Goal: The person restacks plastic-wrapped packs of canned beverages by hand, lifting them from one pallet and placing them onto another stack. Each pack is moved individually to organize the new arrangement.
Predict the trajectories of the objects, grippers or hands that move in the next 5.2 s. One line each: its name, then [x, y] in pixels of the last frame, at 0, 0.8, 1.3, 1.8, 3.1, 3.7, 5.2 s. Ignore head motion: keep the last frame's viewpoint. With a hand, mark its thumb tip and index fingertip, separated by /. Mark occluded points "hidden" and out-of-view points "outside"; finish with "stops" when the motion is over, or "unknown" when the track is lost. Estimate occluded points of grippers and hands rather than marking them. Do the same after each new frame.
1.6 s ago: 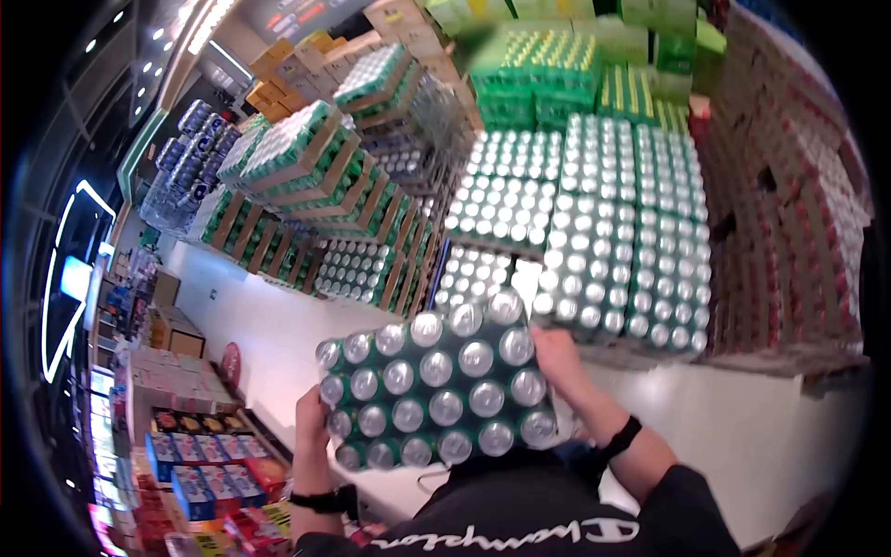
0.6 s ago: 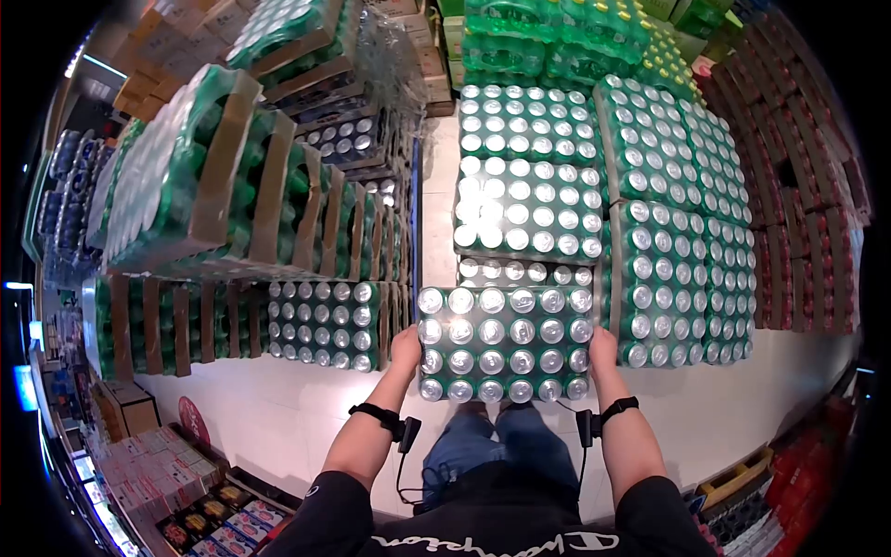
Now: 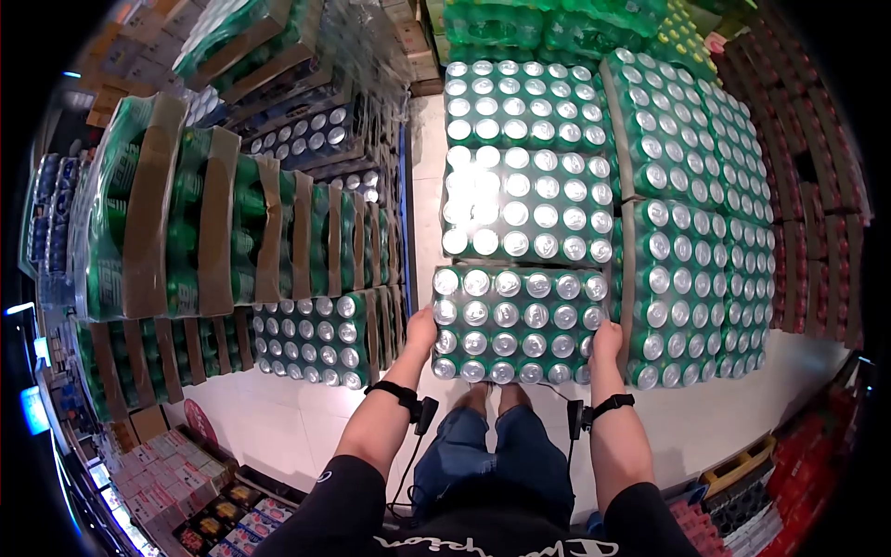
shrink-wrapped pack of green cans: [519, 324] [530, 319] [501, 325] stops
shrink-wrapped pack of green cans: [123, 206] [123, 206] [123, 206] [123, 206] [98, 246] [141, 473] [521, 126]
left hand: [428, 304]/[436, 311] [449, 295]/[464, 293] [423, 327]/[423, 321] [114, 386]/[120, 383] [55, 282]/[63, 269] [72, 448]/[72, 433] [396, 115]/[410, 124]
right hand: [603, 317]/[598, 320] [582, 364]/[575, 358] [542, 373]/[534, 378] [230, 324]/[232, 330] [93, 167]/[103, 203] outside [646, 106]/[640, 122]

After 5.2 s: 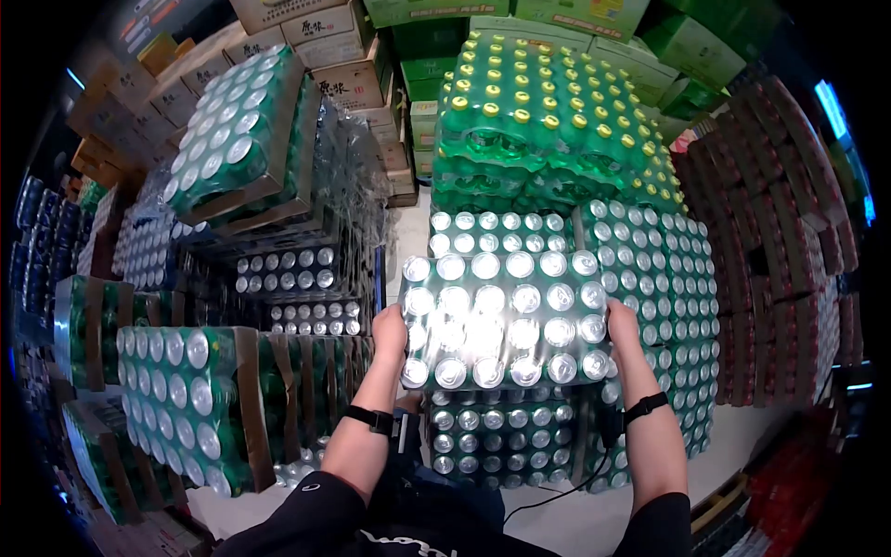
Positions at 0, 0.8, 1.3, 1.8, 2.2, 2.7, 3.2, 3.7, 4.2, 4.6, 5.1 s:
shrink-wrapped pack of green cans: [504, 319] [504, 254] [508, 247] stops
shrink-wrapped pack of green cans: [181, 404] [181, 404] [181, 404] [181, 404] [181, 404] [173, 409] [214, 365] [198, 379] [259, 439] [477, 478] [509, 482]
left hand: [396, 305]/[408, 314] [422, 240]/[417, 241] [442, 225]/[434, 216] [450, 326]/[444, 314] outside/[307, 541] [131, 489]/[127, 487] [121, 379]/[131, 379] [111, 366]/[130, 373] [145, 430]/[154, 422] [354, 462]/[369, 466] [422, 456]/[429, 461]
right hand: [611, 301]/[604, 314] [589, 254]/[589, 254] [540, 286]/[559, 263] [481, 359]/[483, 352] [417, 519]/[416, 500] [267, 525]/[267, 504] [211, 422]/[221, 419] [201, 403]/[211, 418] [360, 473]/[347, 469] [597, 519]/[585, 516] [607, 502]/[596, 498]

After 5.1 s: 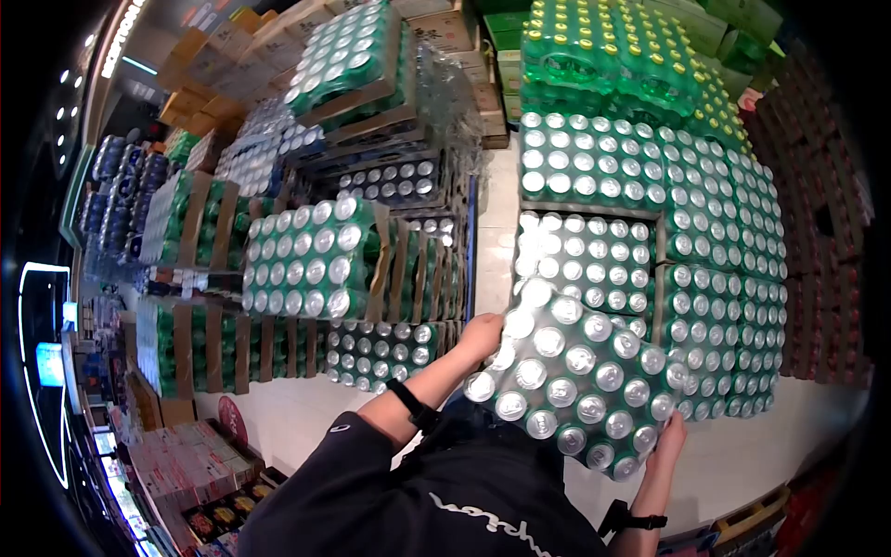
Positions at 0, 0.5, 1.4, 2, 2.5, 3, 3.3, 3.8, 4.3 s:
shrink-wrapped pack of green cans: [578, 379] [571, 321] [587, 258] [589, 256] stops
shrink-wrapped pack of green cans: [309, 259] [309, 259] [309, 259] [309, 259] [309, 259] [309, 259] [309, 259] [304, 258] [324, 249]
left hand: [499, 318]/[504, 329] [481, 281]/[492, 288] [513, 238]/[515, 246] [517, 230]/[518, 228] [476, 279]/[483, 274] [335, 424]/[338, 418] [278, 400]/[274, 390] [239, 297]/[237, 290] [245, 252]/[261, 259]
right hand: [674, 407]/[663, 402] [664, 305]/[655, 314] [650, 237]/[655, 232] [612, 249]/[628, 226] [530, 291]/[539, 283] [513, 427]/[522, 415] [454, 409]/[465, 399] [342, 322]/[352, 318] [339, 258]/[370, 256]

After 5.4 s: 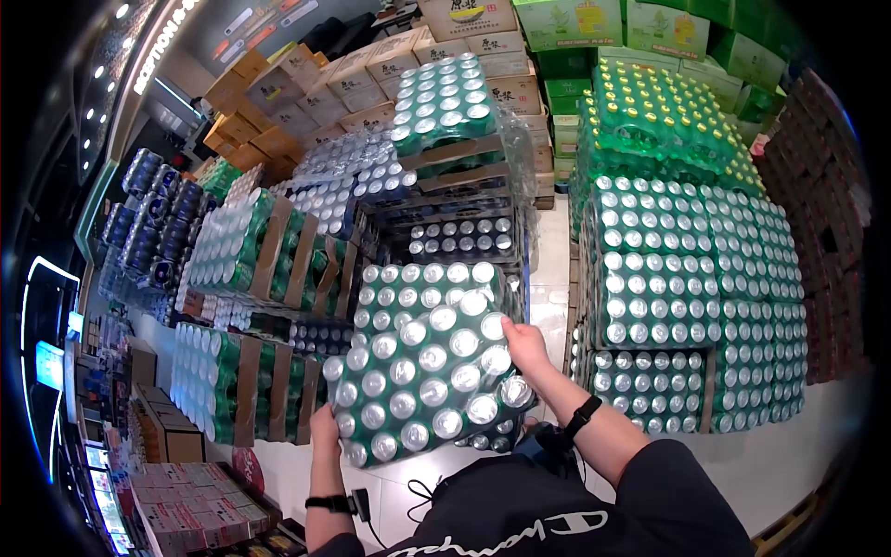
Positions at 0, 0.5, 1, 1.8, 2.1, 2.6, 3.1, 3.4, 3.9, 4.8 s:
shrink-wrapped pack of green cans: [425, 379] [459, 493] [581, 466] [662, 396] stops
shrink-wrapped pack of green cans: [425, 288] [425, 288] [425, 288] [425, 288] [425, 288] [425, 288] [425, 288] [425, 288] [425, 288] [427, 313]
left hand: [329, 404]/[341, 406] [358, 508]/[368, 517] [486, 471]/[491, 479] [589, 389]/[585, 395] [592, 389]/[586, 393] [597, 389]/[595, 382] [602, 406]/[596, 396] [473, 413]/[471, 407] [348, 350]/[348, 347] [356, 295]/[358, 309]
right hand: [502, 324]/[499, 341] [541, 447]/[533, 457] [665, 432]/[655, 440] [729, 387]/[726, 396] [730, 387]/[727, 392] [683, 440]/[674, 441] [655, 445]/[651, 453] [606, 418]/[602, 424] [492, 382]/[496, 377] [487, 303]/[495, 310]

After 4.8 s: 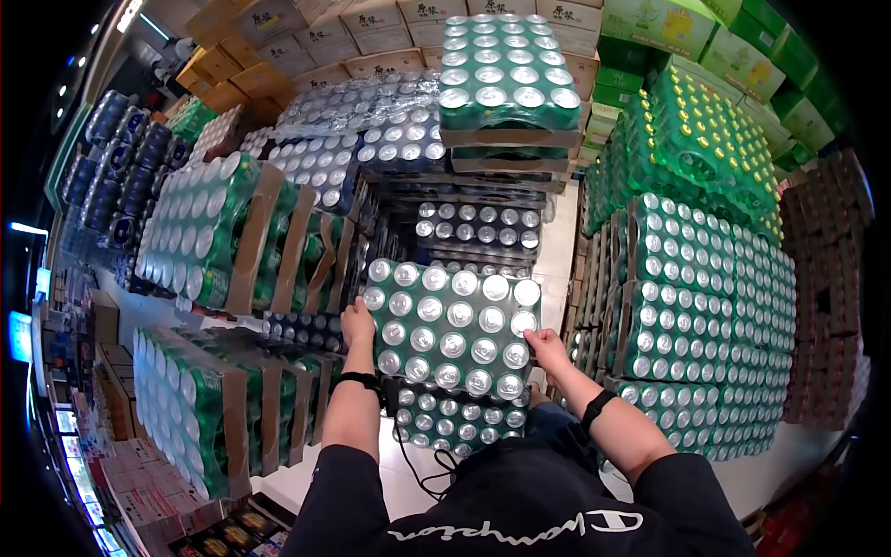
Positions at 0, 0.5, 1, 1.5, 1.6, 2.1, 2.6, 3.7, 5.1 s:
shrink-wrapped pack of green cans: [448, 327] [448, 325] [447, 330] [640, 297] [672, 283] [715, 284] [716, 241] [696, 238] hidden
left hand: [359, 296]/[358, 310] [356, 293]/[363, 309] [353, 306]/[353, 316] [542, 289]/[548, 298] [597, 263]/[602, 275] [666, 253]/[669, 265] [670, 214]/[673, 223] [657, 210]/[656, 221] [521, 157]/[524, 157]
right hand: [527, 329]/[530, 334] [545, 317]/[528, 334] [548, 315]/[533, 336] [722, 270]/[711, 282] [744, 266]/[733, 277] [775, 283]/[766, 288] [769, 239]/[761, 246] [753, 234]/[748, 246] [575, 22]/[580, 23]

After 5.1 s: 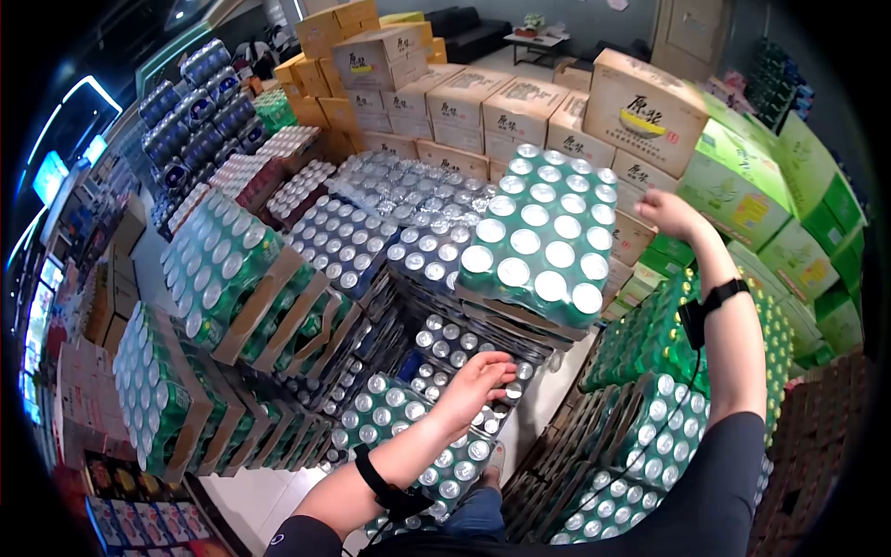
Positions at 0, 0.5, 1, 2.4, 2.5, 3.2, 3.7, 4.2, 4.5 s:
shrink-wrapped pack of green cans: [543, 234] [539, 235] [527, 257] [360, 545] [359, 556] outside outside [630, 528] [634, 526]
left hand: [501, 364]/[509, 358] [522, 301]/[527, 298] [458, 288]/[464, 296] [250, 511]/[264, 511] [253, 521]/[267, 522] outside [536, 553]/outside [595, 524]/[584, 522] [604, 517]/[597, 516]
right hand: [637, 210]/[643, 208] [577, 164]/[587, 162] [598, 188]/[616, 204] outside outside outside outside [697, 534]/[687, 539] [705, 530]/[693, 539]

